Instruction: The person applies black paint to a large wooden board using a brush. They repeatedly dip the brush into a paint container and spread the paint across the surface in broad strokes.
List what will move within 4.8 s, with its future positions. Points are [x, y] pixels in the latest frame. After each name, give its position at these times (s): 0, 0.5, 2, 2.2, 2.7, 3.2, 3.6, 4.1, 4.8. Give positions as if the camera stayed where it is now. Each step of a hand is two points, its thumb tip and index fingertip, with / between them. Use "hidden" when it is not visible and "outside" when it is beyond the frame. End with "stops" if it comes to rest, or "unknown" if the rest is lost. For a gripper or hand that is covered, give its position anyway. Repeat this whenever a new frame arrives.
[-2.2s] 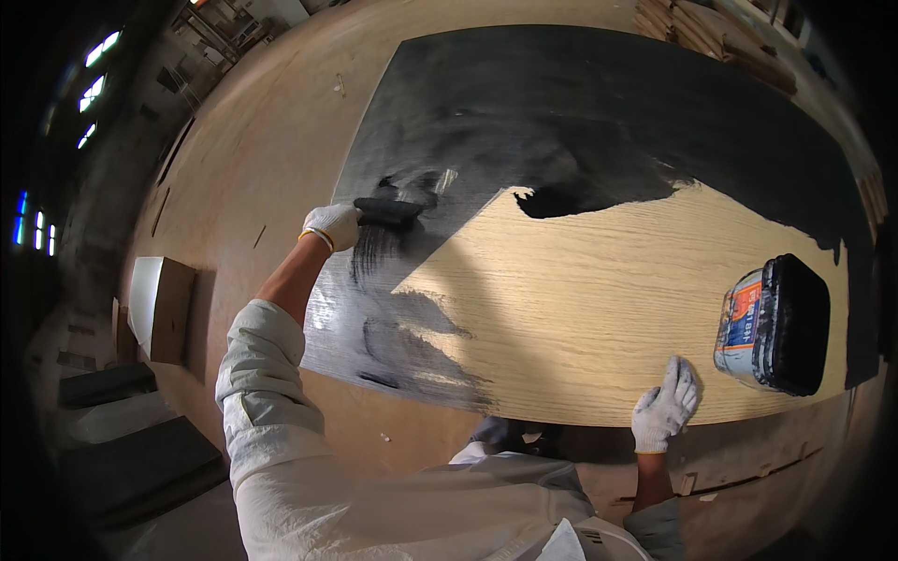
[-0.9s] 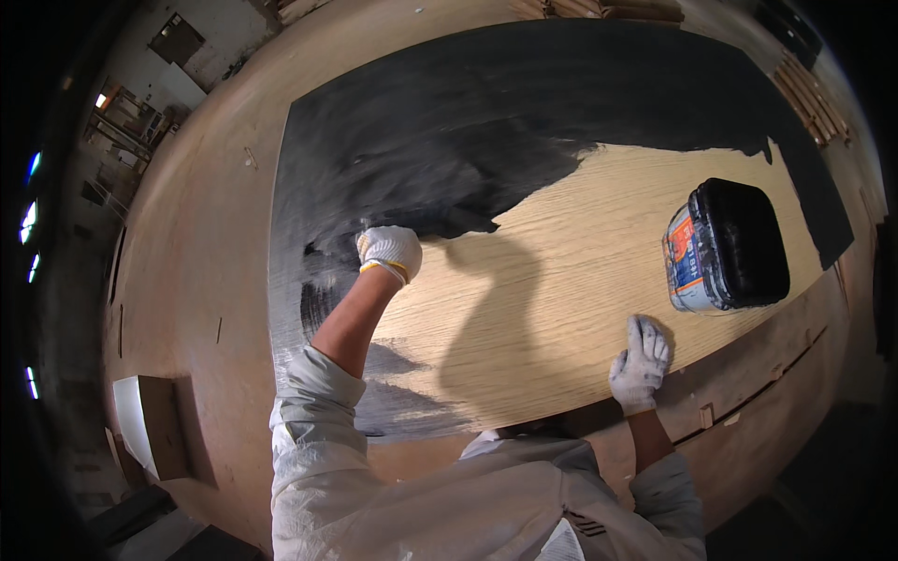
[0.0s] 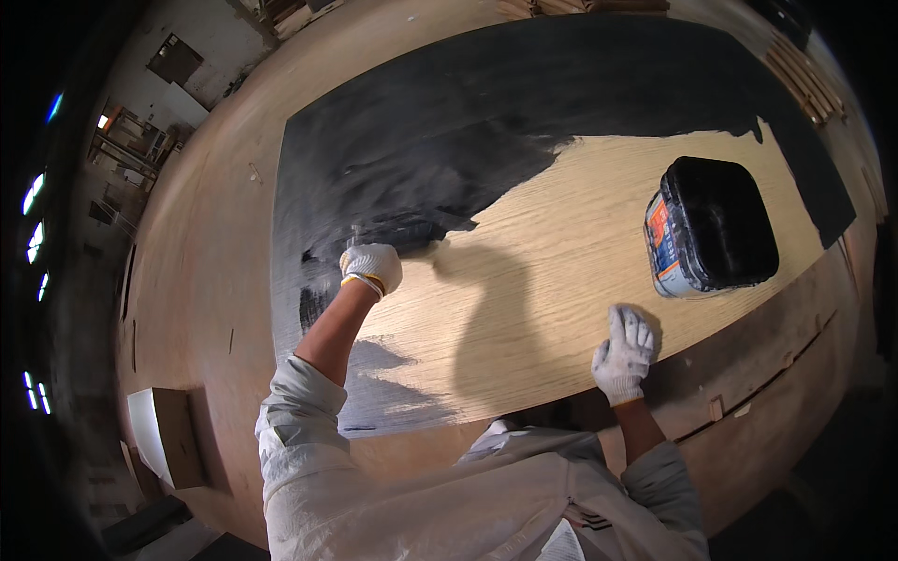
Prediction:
black wide paint brush (spreader): [404, 234] [427, 239] [410, 146] [402, 154] [347, 176] [329, 245] [347, 240] stops
left hand: [382, 261]/[376, 260] [413, 263]/[404, 264] [400, 158]/[397, 158] [384, 172]/[379, 173] [328, 196]/[324, 196] [322, 267]/[318, 269] [331, 260]/[327, 259] [333, 263]/[330, 261] [324, 268]/[322, 263]

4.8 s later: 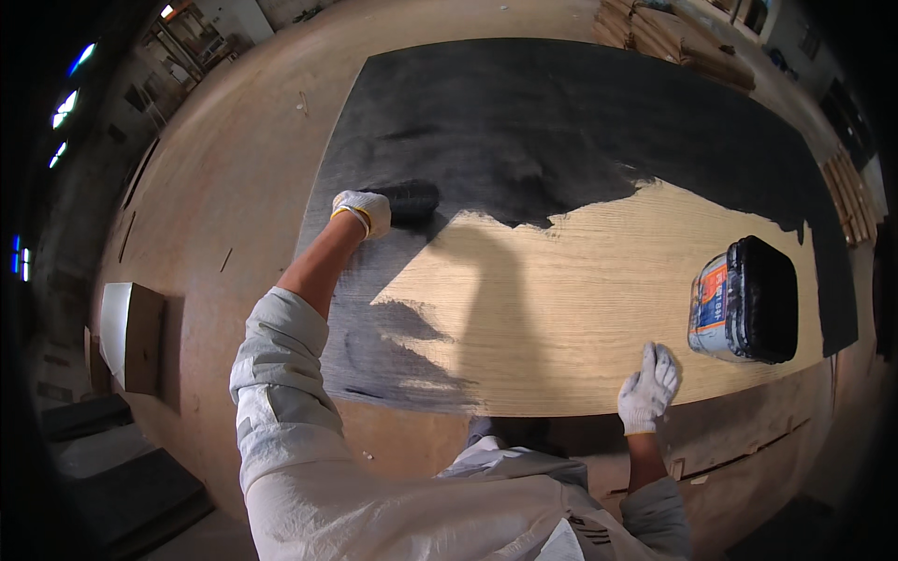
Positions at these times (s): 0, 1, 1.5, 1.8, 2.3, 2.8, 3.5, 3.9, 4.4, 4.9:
black wide paint brush (spreader): [407, 202] [357, 236] [353, 253] [330, 296] [339, 290] [397, 315] [369, 302] [386, 297] [399, 315] [396, 351]
left hand: [375, 217]/[373, 212] [325, 248]/[322, 246] [315, 273]/[315, 272] [291, 313]/[295, 308] [304, 314]/[310, 305] [349, 326]/[350, 318] [344, 317]/[341, 314] [351, 318]/[347, 314] [358, 325]/[356, 321] [352, 366]/[348, 363]

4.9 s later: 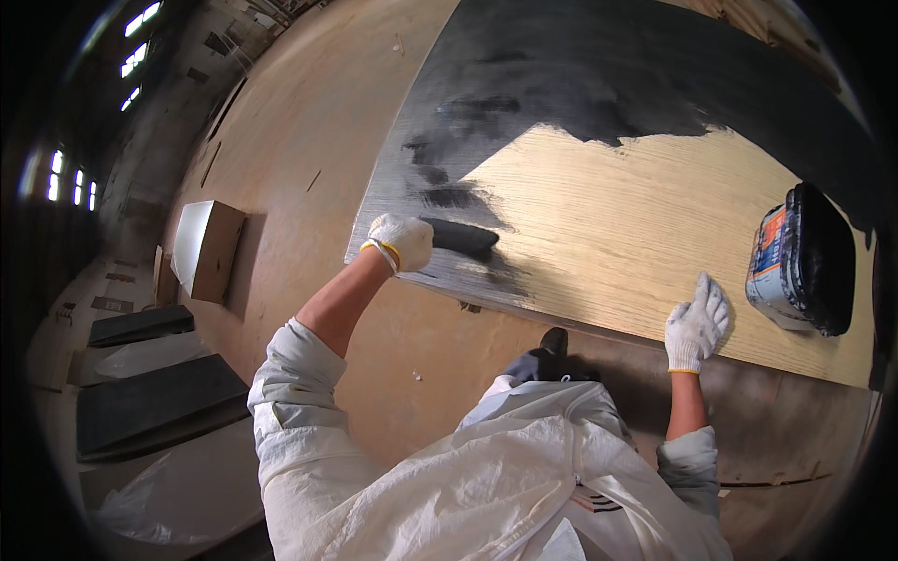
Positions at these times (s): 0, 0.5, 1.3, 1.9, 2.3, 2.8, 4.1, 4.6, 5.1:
black wide paint brush (spreader): [460, 238] [463, 237] [633, 183] [661, 214] [859, 221] [808, 249] hidden [866, 232] [636, 172]
paint bucket with orange and blue label: [801, 261] [801, 261] [801, 261] [801, 261] [801, 261] [812, 261] hidden [874, 297] [874, 297]
left hand: [415, 243]/[412, 244] [423, 243]/[419, 241] [613, 201]/[597, 191] [633, 310]/[643, 313] [747, 274]/[739, 268] [782, 258]/[778, 263] [880, 301]/[861, 292] [791, 357]/[781, 350] [515, 396]/[519, 396]
right hand: [687, 303]/[706, 271] [686, 303]/[708, 272] [676, 304]/[696, 274] [667, 279]/[685, 250] [854, 304]/[870, 265] [827, 279]/[821, 267] unknown

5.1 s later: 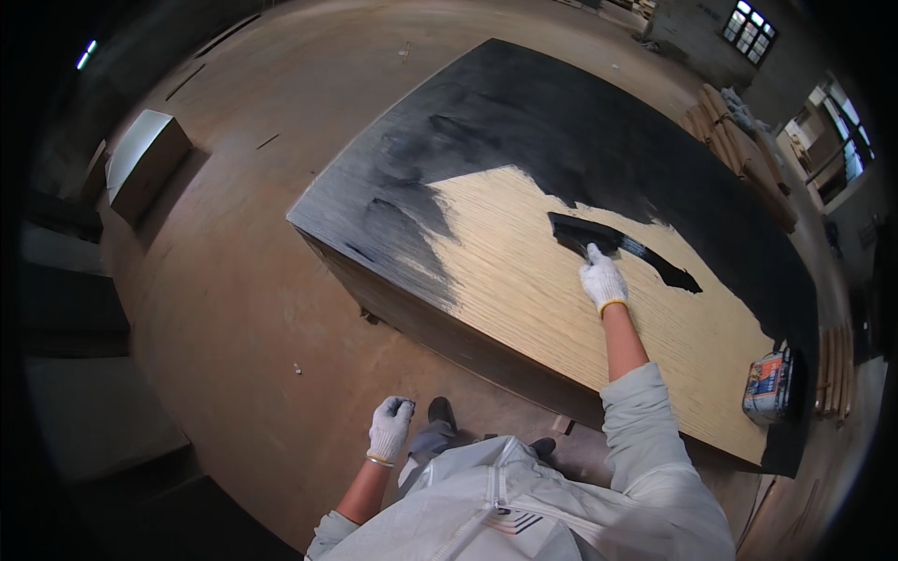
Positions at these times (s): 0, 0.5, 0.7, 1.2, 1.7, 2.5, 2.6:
black wide paint brush (spreader): [582, 236] [598, 288] [675, 272] [690, 303] [513, 262] [585, 368] [591, 366]
left hand: [410, 403]/[413, 405] [373, 457]/[375, 462] [370, 462]/[371, 465] [401, 456]/[404, 462] [373, 445]/[377, 451] [347, 402]/[348, 404] [345, 399]/[346, 402]
right hand: [586, 265]/[592, 249] [602, 325]/[610, 305] [683, 296]/[685, 282] [687, 334]/[692, 318] [529, 302]/[529, 277] [584, 413]/[601, 391] [583, 411]/[601, 390]

